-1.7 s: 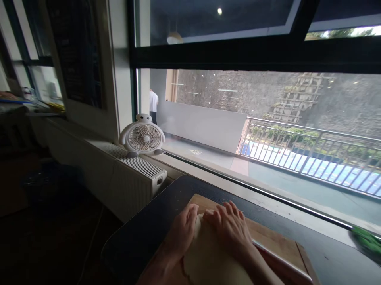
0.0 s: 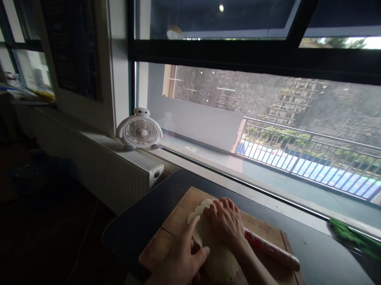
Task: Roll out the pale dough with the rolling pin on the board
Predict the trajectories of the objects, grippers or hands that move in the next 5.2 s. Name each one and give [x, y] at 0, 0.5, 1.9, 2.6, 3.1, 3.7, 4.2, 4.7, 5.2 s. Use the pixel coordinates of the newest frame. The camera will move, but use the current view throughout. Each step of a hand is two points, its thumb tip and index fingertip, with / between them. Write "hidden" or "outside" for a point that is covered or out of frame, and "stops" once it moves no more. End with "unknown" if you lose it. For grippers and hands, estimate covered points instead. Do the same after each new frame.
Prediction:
pale dough sheet: [214, 244] [220, 239] [218, 238] [213, 241] [215, 237] [232, 233] [219, 241] [219, 244] [220, 247]
wooden rolling pin with red label: [249, 236] [251, 231] [243, 223] [243, 230] [256, 227] [291, 251] [293, 247] [303, 257] [266, 239]
left hand: [207, 244]/[199, 215] [204, 252]/[208, 254] [204, 254]/[208, 255] [204, 256]/[206, 259] [205, 200]/[202, 205] [242, 206]/[236, 205] [212, 214]/[211, 218] unknown
right hand: [216, 200]/[215, 200] [213, 203]/[215, 201] [212, 196]/[211, 198] [210, 194]/[210, 193] [234, 219]/[235, 219] [266, 222]/[266, 224] [263, 215]/[267, 220] [262, 215]/[263, 215] [239, 230]/[241, 227]

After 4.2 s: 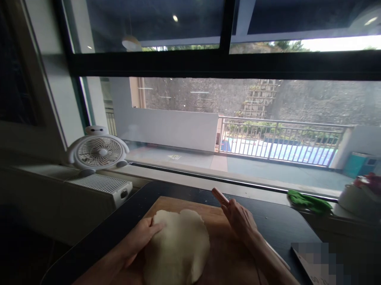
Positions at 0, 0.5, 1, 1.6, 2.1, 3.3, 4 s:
pale dough sheet: [177, 246] [181, 249] [184, 251] [180, 255] [183, 255] [181, 257] [176, 262]
wooden rolling pin with red label: [248, 228] [256, 235] [223, 229] [223, 233] [223, 227] [212, 222] [207, 229]
right hand: [223, 207]/[228, 210] [223, 207]/[225, 207] [197, 228]/[202, 225] [183, 214]/[190, 205] [184, 206]/[189, 203] [176, 212]/[180, 209] [168, 218]/[172, 211]

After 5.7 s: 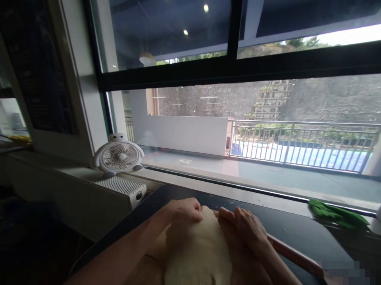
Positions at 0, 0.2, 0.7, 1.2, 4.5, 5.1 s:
pale dough sheet: hidden [197, 240] [185, 260] [181, 264] [181, 253] [176, 259]
wooden rolling pin with red label: [267, 239] [267, 237] [219, 230] [222, 238] hidden [212, 236]
right hand: [235, 213]/[238, 219] [235, 212]/[238, 220] [191, 208]/[194, 211] [189, 212]/[194, 212] unknown

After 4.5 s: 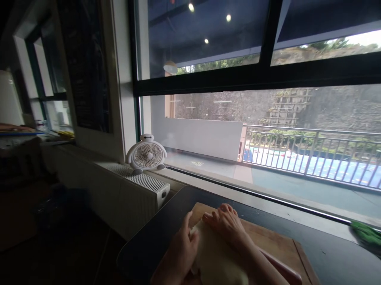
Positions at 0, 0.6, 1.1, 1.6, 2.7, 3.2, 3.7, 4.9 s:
pale dough sheet: [217, 257] [214, 263] [217, 260] [214, 270] [218, 262] [218, 261] [219, 259] [214, 265]
wooden rolling pin with red label: hidden [248, 245] [249, 244] [245, 251] [246, 236] [302, 253] [281, 251] hidden

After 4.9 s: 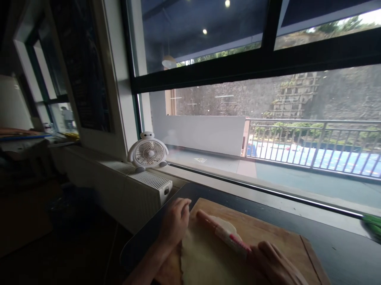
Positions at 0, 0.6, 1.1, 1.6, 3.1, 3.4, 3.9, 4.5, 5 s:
wooden rolling pin with red label: hidden [237, 247] [247, 240] [229, 249] [230, 245] [225, 223] [227, 240] [224, 217] [229, 243]
left hand: [187, 207]/[192, 205] [214, 210]/[215, 206] [224, 196]/[222, 196] [212, 228]/[212, 216] [211, 244]/[216, 227] [213, 207]/[213, 200] [212, 228]/[212, 215] [212, 196]/[208, 190] [213, 243]/[211, 218]

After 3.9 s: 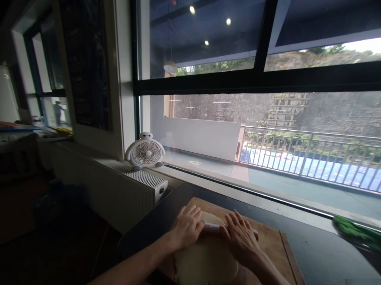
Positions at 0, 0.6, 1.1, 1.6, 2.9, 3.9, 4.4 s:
wooden rolling pin with red label: [217, 230] [215, 213] [218, 233] [216, 213] [217, 219] stops
left hand: [204, 220]/[205, 210] [205, 193]/[202, 189] [204, 232]/[203, 212] [207, 192]/[203, 185] [208, 208]/[205, 201] stops
right hand: [224, 226]/[225, 216] [220, 200]/[219, 198] [223, 237]/[225, 221] [221, 201]/[220, 198] [220, 212]/[222, 209] [219, 211]/[222, 209] [218, 211]/[223, 205]

